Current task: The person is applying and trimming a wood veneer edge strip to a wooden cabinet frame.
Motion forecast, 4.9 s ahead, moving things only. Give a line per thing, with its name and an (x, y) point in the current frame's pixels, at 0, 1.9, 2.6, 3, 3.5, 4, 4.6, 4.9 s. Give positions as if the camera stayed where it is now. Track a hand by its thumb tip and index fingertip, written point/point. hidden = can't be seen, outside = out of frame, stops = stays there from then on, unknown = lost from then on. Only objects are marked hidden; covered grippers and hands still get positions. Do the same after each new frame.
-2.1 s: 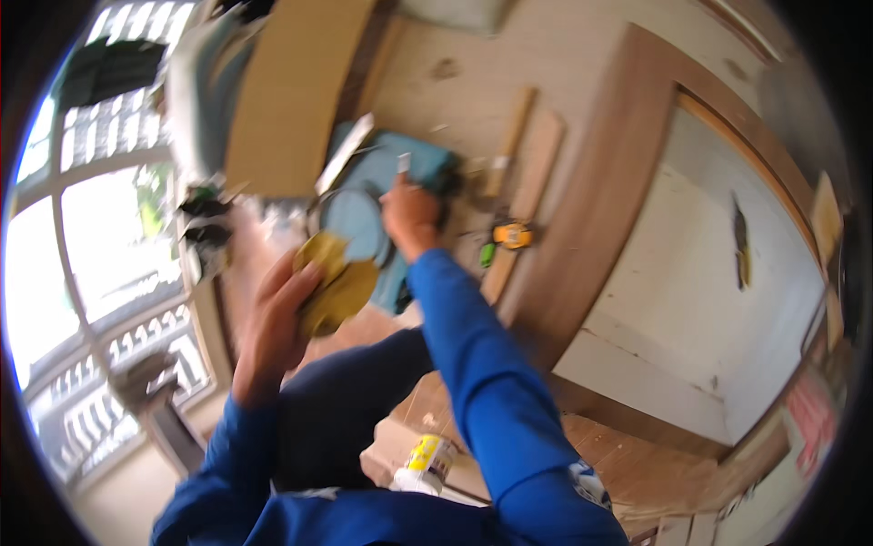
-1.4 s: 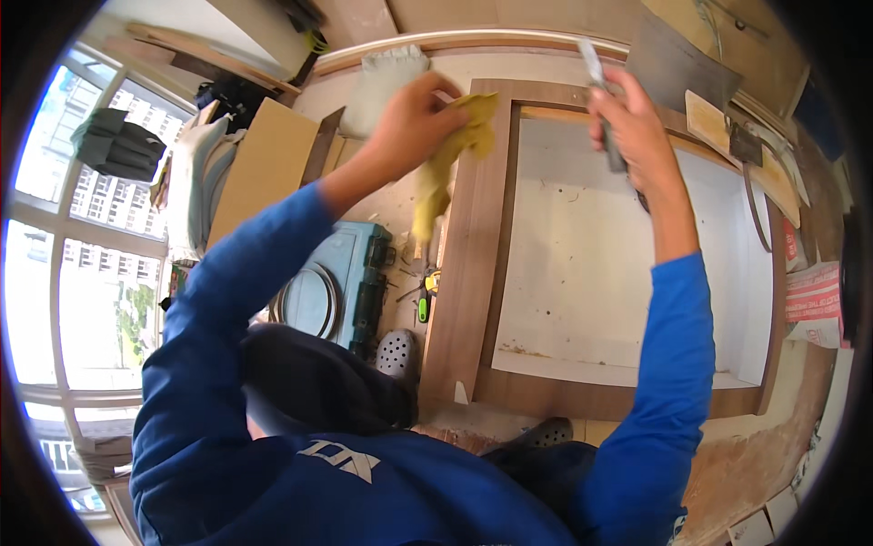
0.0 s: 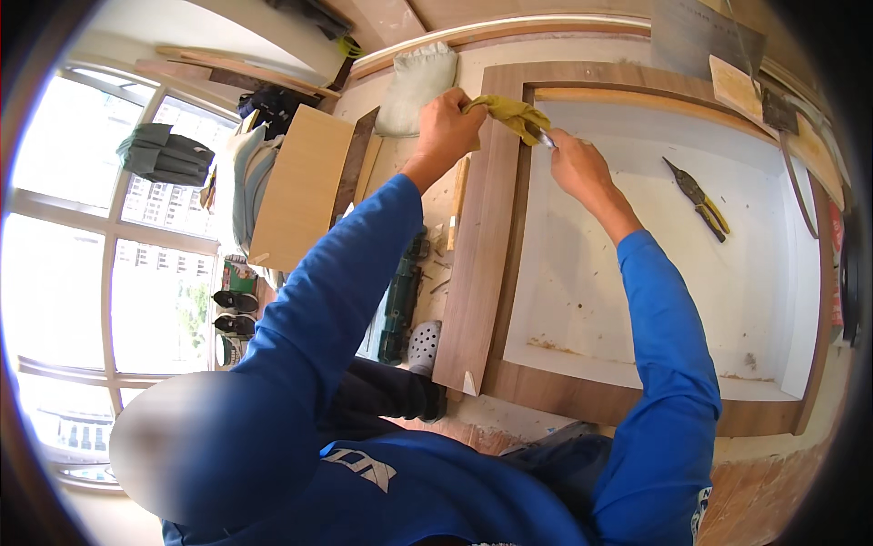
yellow cloth: (513, 116) (510, 175) (521, 173) (523, 192) (525, 105) (512, 141) (508, 173) (510, 170)
left hand: (482, 104)/(469, 112) (490, 194)/(492, 179) (500, 163)/(500, 149) (510, 217)/(506, 205) (508, 100)/(518, 89) (516, 116)/(517, 109) (514, 143)/(516, 138) (491, 158)/(497, 153)
right hand: (559, 144)/(552, 136) (544, 184)/(540, 177) (549, 214)/(543, 206) (545, 217)/(541, 204) (547, 127)/(543, 131) (546, 138)/(541, 138) (538, 154)/(537, 150) (542, 187)/(537, 181)

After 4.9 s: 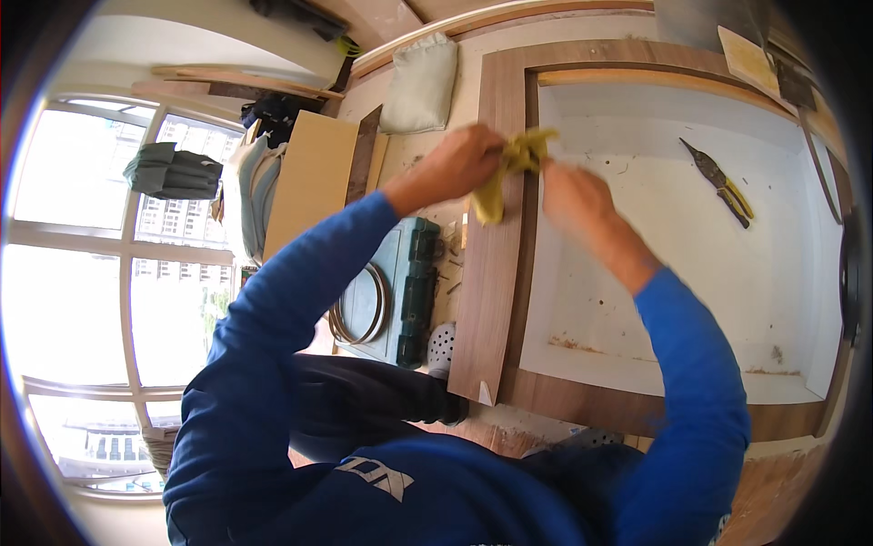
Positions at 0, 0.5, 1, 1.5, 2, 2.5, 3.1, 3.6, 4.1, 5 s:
yellow cloth: (513, 161) (508, 115) (507, 116) (508, 146) (517, 171) (519, 296) (515, 307) (511, 313) (509, 310) (511, 272)
left hand: (490, 150)/(496, 143) (506, 92)/(507, 84) (502, 83)/(506, 79) (504, 105)/(508, 102) (506, 163)/(511, 157) (491, 316)/(506, 305) (485, 336)/(505, 326) (487, 327)/(503, 317) (489, 330)/(500, 321) (492, 280)/(499, 268)
right hand: (549, 176)/(543, 170) (539, 111)/(537, 111) (533, 96)/(533, 94) (532, 110)/(532, 106) (557, 169)/(548, 164) (551, 320)/(543, 294) (540, 325)/(539, 311) (543, 319)/(540, 305) (540, 321)/(539, 307) (545, 286)/(541, 273)

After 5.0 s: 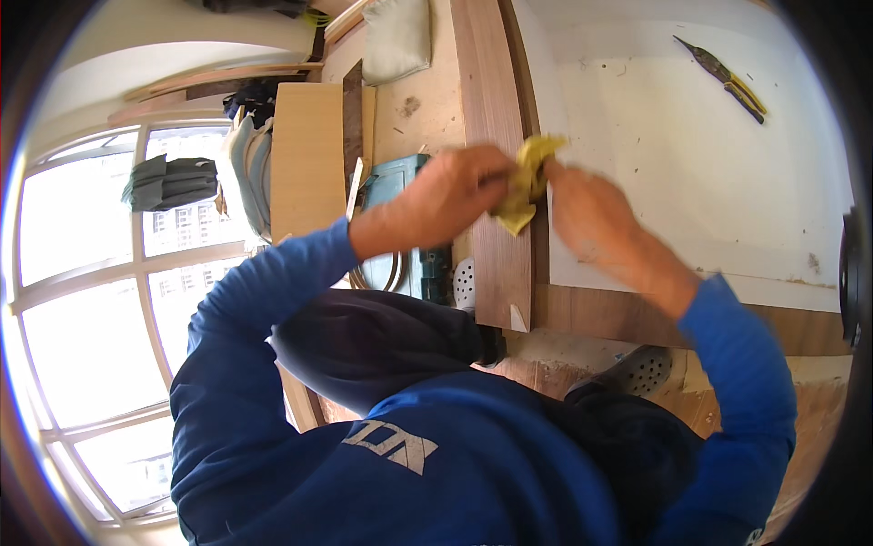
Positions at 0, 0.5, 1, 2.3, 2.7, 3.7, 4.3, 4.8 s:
yellow cloth: (527, 180) (519, 126) (527, 137) (533, 269) (519, 136) (511, 89) (527, 279) (514, 107)
utility knife with dark handle: hidden hidden (606, 133) hidden (602, 116) (551, 74) (617, 257) hidden
left hand: (506, 188)/(512, 176) (503, 104)/(500, 97) (512, 104)/(513, 97) (492, 285)/(509, 274) (513, 103)/(517, 96) (505, 50)/(506, 44) (500, 272)/(517, 267) (491, 94)/(492, 85)
right hand: (567, 193)/(560, 180) (563, 158)/(558, 146) (580, 140)/(571, 138) (580, 275)/(576, 268) (578, 123)/(566, 121) (570, 97)/(571, 103) (585, 265)/(585, 260) (553, 146)/(559, 150)

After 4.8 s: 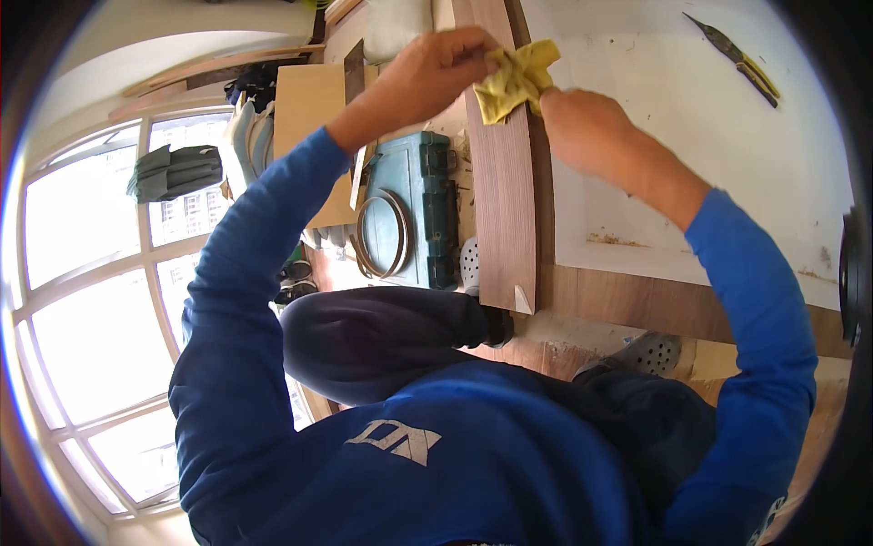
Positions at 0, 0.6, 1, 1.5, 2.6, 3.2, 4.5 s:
yellow cloth: (514, 81) (533, 230) (510, 65) (504, 27) (495, 2) (489, 25) outside
utility knife with dark handle: hidden hidden hidden hidden (609, 65) (535, 21) (551, 11)
left hand: (489, 67)/(490, 59) (496, 237)/(516, 227) (500, 31)/(499, 26) (475, 15)/(473, 12) outside (459, 7)/(463, 7) outside
right hand: (557, 121)/(563, 125) (580, 234)/(582, 228) (551, 72)/(551, 75) (551, 52)/(552, 54) (585, 27)/(595, 43) (535, 17)/(538, 22) outside

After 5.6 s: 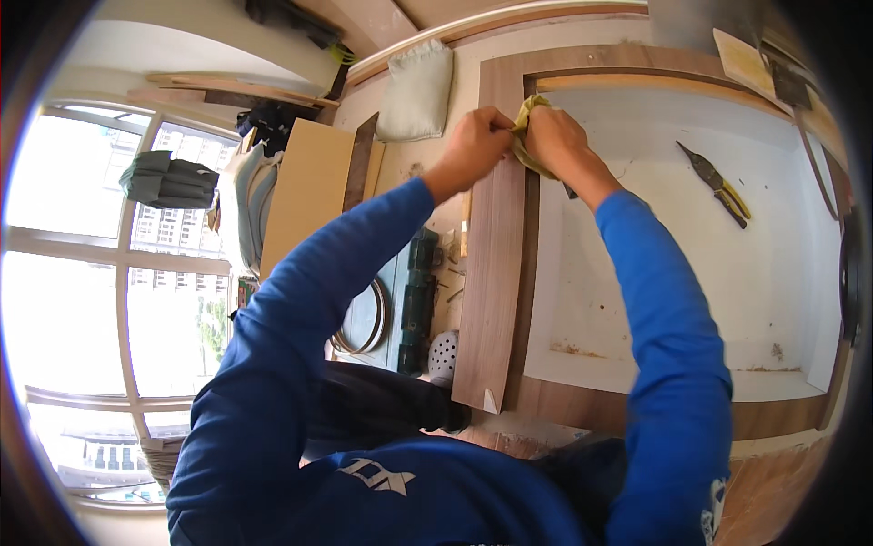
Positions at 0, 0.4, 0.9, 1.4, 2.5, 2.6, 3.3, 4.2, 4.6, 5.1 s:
yellow cloth: (525, 134) (526, 231) (518, 267) (524, 249) (527, 213) (530, 214) (535, 210) (508, 363) (512, 354) (528, 299)
utility knife with dark handle: (562, 172) hidden hidden hidden (577, 253) (577, 246) (577, 249) hidden hidden hidden
left hand: (511, 139)/(512, 139) (507, 213)/(508, 212) (495, 248)/(499, 245) (497, 233)/(500, 231) (505, 195)/(506, 194) (504, 208)/(506, 206) (509, 208)/(508, 208) (479, 375)/(482, 372) (483, 382)/(487, 379) (494, 326)/(498, 325)
right hand: (535, 137)/(542, 141) (544, 203)/(546, 197) (544, 238)/(543, 233) (538, 218)/(539, 219) (540, 174)/(543, 172) (544, 183)/(545, 184) (542, 192)/(546, 186) (536, 351)/(538, 345) (526, 363)/(532, 355) (530, 312)/(536, 306)

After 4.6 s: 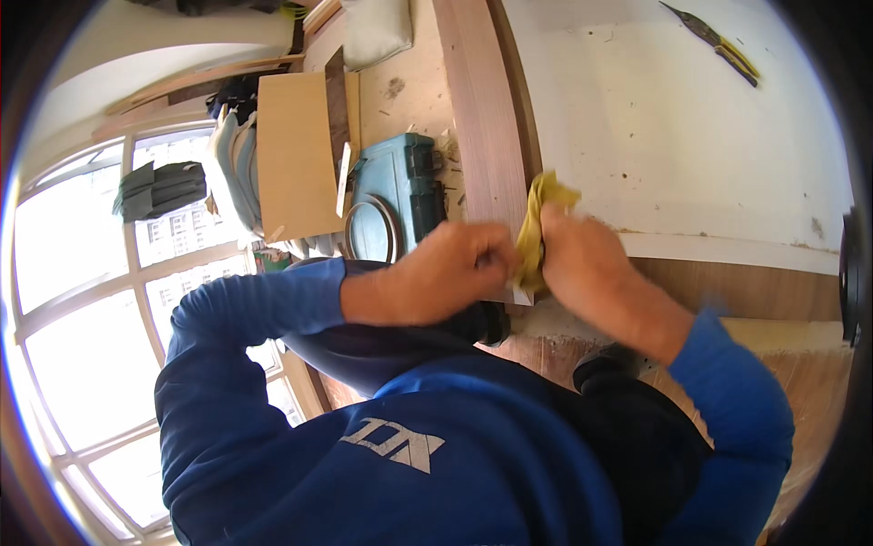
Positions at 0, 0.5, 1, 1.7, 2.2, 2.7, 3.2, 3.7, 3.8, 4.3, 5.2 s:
yellow cloth: (535, 232) (539, 165) (534, 166) (532, 226) (526, 124) (527, 112) (531, 185) (525, 157) (527, 214) (523, 79) (525, 155)
left hand: (507, 269)/(511, 265) (506, 200)/(511, 198) (514, 194)/(519, 194) (502, 252)/(506, 251) (506, 159)/(510, 160) (504, 116)/(507, 114) (504, 202)/(511, 201) (497, 177)/(500, 177) (495, 217)/(499, 214) (497, 90)/(497, 91) (501, 149)/(502, 147)
right hand: (554, 241)/(559, 231) (545, 182)/(551, 175) (545, 177)/(553, 169) (549, 214)/(554, 210) (540, 142)/(544, 132) (530, 102)/(538, 95) (547, 171)/(550, 168) (543, 155)/(544, 142) (552, 185)/(548, 169) (530, 64)/(532, 66) (547, 130)/(544, 117)

